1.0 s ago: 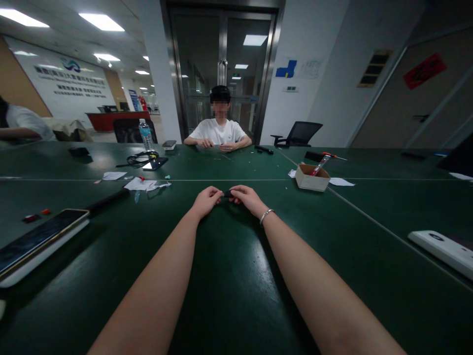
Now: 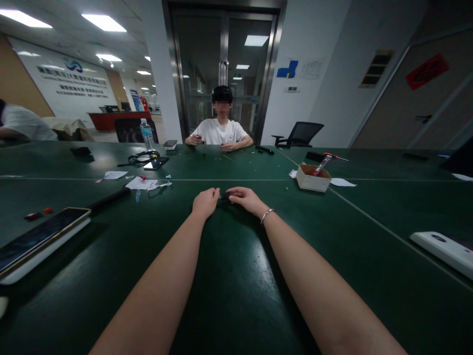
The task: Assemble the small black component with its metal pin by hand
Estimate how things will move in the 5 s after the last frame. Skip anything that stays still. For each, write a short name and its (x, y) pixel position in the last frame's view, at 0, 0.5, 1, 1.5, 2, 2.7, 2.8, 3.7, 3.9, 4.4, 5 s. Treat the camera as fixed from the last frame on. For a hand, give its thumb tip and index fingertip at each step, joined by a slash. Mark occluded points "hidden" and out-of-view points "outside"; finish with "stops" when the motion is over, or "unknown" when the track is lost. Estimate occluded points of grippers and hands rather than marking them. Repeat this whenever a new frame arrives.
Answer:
right hand: (229, 199)/(226, 193) (227, 195)/(219, 187) (227, 195)/(218, 186) (229, 194)/(227, 190) stops

